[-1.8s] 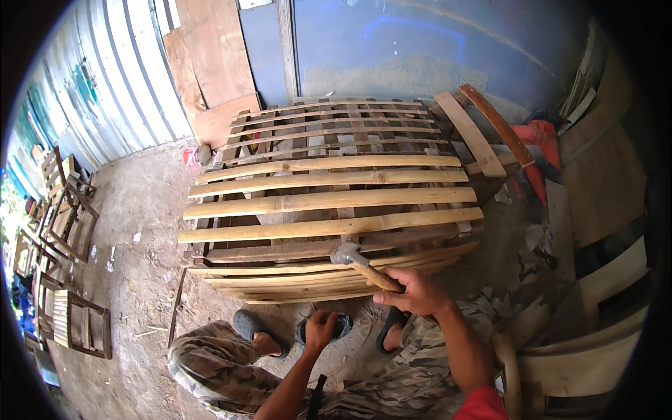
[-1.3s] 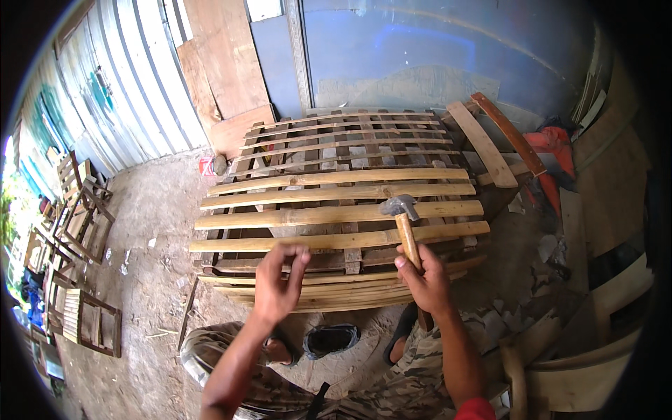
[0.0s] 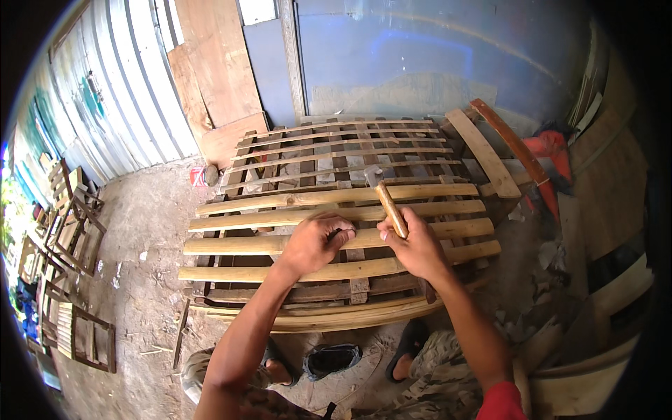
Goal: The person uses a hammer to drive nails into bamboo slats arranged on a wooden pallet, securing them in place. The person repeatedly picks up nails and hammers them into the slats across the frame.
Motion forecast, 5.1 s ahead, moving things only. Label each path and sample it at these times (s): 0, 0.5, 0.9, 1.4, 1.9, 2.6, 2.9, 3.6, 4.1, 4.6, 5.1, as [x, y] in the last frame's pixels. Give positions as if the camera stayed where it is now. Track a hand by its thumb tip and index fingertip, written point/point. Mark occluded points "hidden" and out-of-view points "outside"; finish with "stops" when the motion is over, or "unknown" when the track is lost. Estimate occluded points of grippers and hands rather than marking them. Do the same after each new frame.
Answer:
claw hammer with wooden handle: [391, 208] [390, 204] [400, 220] [387, 242] [393, 228] [386, 238] [389, 236] [400, 220] [403, 228] [389, 236] [386, 234]
right hand: [382, 230]/[389, 224] [382, 230]/[387, 224] [392, 242]/[400, 245] [387, 263]/[398, 264] [387, 253]/[408, 262] [381, 257]/[404, 263] [387, 256]/[404, 260] [390, 240]/[408, 247] [395, 245]/[410, 256] [386, 260]/[404, 263] [384, 257]/[405, 263]

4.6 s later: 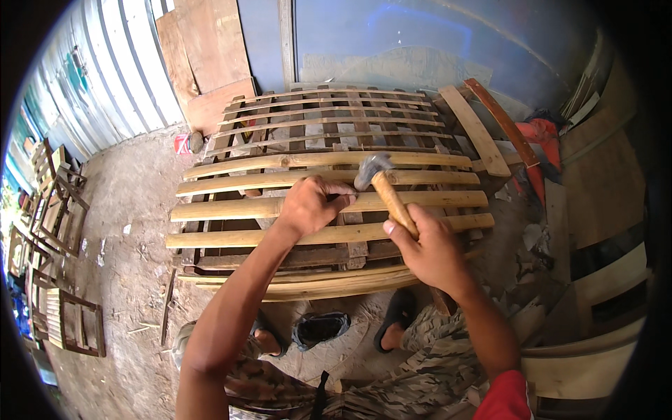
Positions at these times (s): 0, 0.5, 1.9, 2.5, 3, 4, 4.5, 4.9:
claw hammer with wooden handle: [391, 199] [388, 198] [405, 177] [393, 171] [377, 182] [396, 202] [398, 177] [401, 170]
left hand: [351, 200]/[351, 192] [349, 200]/[351, 191] [349, 200]/[353, 191] [337, 188]/[332, 183] [329, 170]/[319, 164] [333, 171]/[316, 153] stops
right hand: [387, 224]/[404, 229] [385, 220]/[406, 228] [392, 201]/[407, 209] [382, 194]/[399, 190] [373, 203]/[390, 193] [393, 224]/[404, 221] [391, 201]/[406, 204] [396, 198]/[406, 198]

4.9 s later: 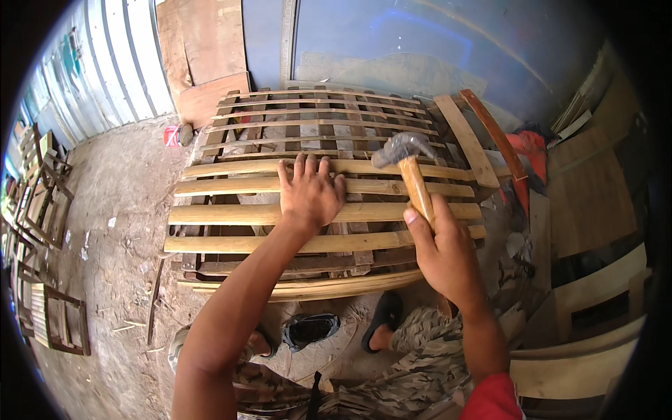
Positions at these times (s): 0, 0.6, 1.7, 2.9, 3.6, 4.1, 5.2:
claw hammer with wooden handle: [415, 186] [391, 216] [414, 190] [392, 216] [393, 220] [396, 214] [388, 225]
right hand: [409, 212]/[416, 212] [394, 233]/[407, 234] [408, 212]/[422, 219] [392, 239]/[406, 240] [391, 240]/[405, 240] [391, 237]/[407, 240] [392, 232]/[408, 237]

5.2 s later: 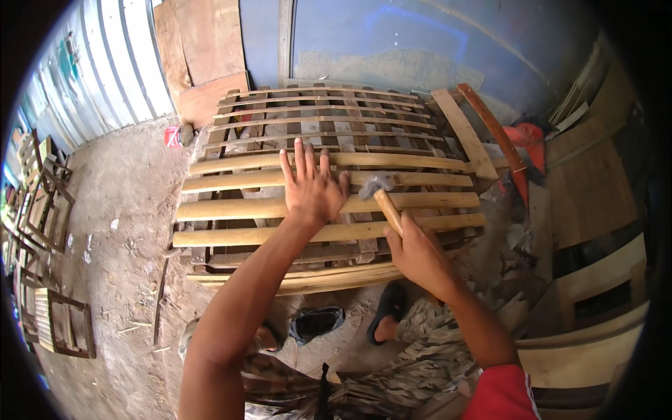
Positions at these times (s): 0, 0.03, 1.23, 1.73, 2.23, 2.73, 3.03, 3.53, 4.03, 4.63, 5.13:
claw hammer with wooden handle: [387, 209] [392, 203] [423, 172] [398, 188] [390, 196] [392, 200] [392, 190] [379, 247] [344, 322] [377, 327] [362, 343]
right hand: [392, 216]/[406, 220] [392, 218]/[408, 223] [398, 202]/[412, 205] [396, 208]/[410, 212] [390, 216]/[405, 222] [392, 218]/[407, 222] [391, 210]/[405, 212] [374, 266]/[389, 267] [352, 334]/[361, 323] [383, 340]/[391, 331] [374, 348]/[375, 343]

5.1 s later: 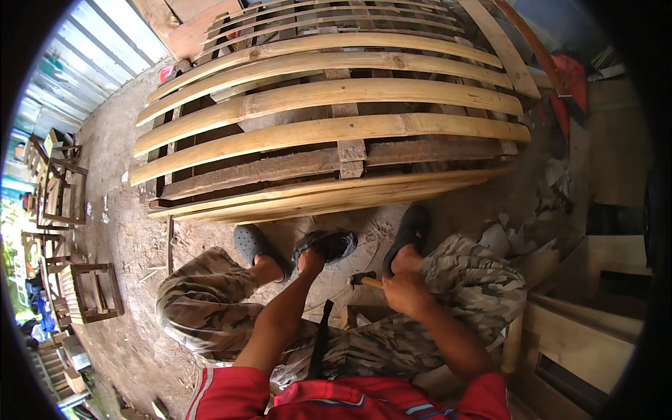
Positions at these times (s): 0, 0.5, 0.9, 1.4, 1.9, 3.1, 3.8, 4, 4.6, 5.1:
claw hammer with wooden handle: [372, 282] [375, 279] [374, 283] [373, 282] [372, 282] [385, 252] [394, 259] [389, 264] [382, 272] [379, 273]
left hand: [318, 251]/[314, 251] [322, 237]/[319, 237] [324, 244]/[324, 243] [326, 243]/[324, 243] [314, 254]/[314, 250] [319, 238]/[327, 237] [317, 236]/[320, 236] [313, 248]/[314, 251] [327, 245]/[323, 245] [329, 240]/[323, 241]
right hand: [385, 290]/[387, 284] [390, 287]/[391, 282] [388, 291]/[388, 285] [380, 295]/[388, 284] [380, 293]/[386, 286] [389, 270]/[402, 262] [398, 276]/[412, 267] [398, 279]/[411, 270] [388, 285]/[401, 277] [386, 287]/[397, 277]

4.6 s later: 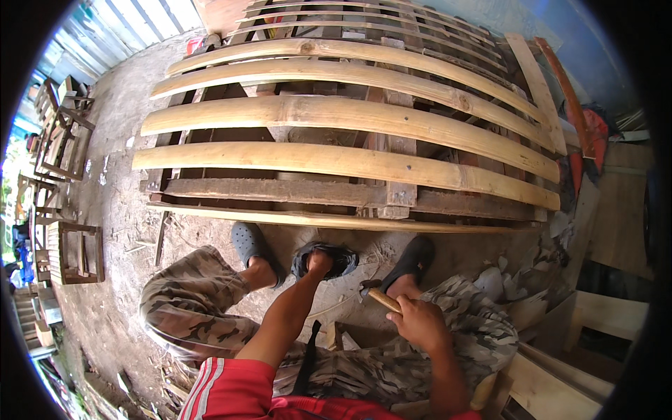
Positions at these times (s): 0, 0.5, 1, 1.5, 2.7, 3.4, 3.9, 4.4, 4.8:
claw hammer with wooden handle: [384, 300] [381, 301] [378, 305] [394, 292] [420, 274] [441, 57] [433, 72] stops
left hand: [327, 255]/[323, 254] [330, 250]/[323, 250] [330, 259]/[327, 256] [327, 265]/[335, 260] [369, 71]/[358, 70] [359, 67]/[354, 64] [354, 74]/[349, 66] [356, 76]/[350, 68] [361, 73]/[355, 67]
right hand: [388, 315]/[402, 308] [385, 316]/[398, 308] [383, 321]/[395, 311] [396, 310]/[410, 301] [415, 296]/[420, 281] [443, 96]/[465, 83] [432, 106]/[450, 89] stops

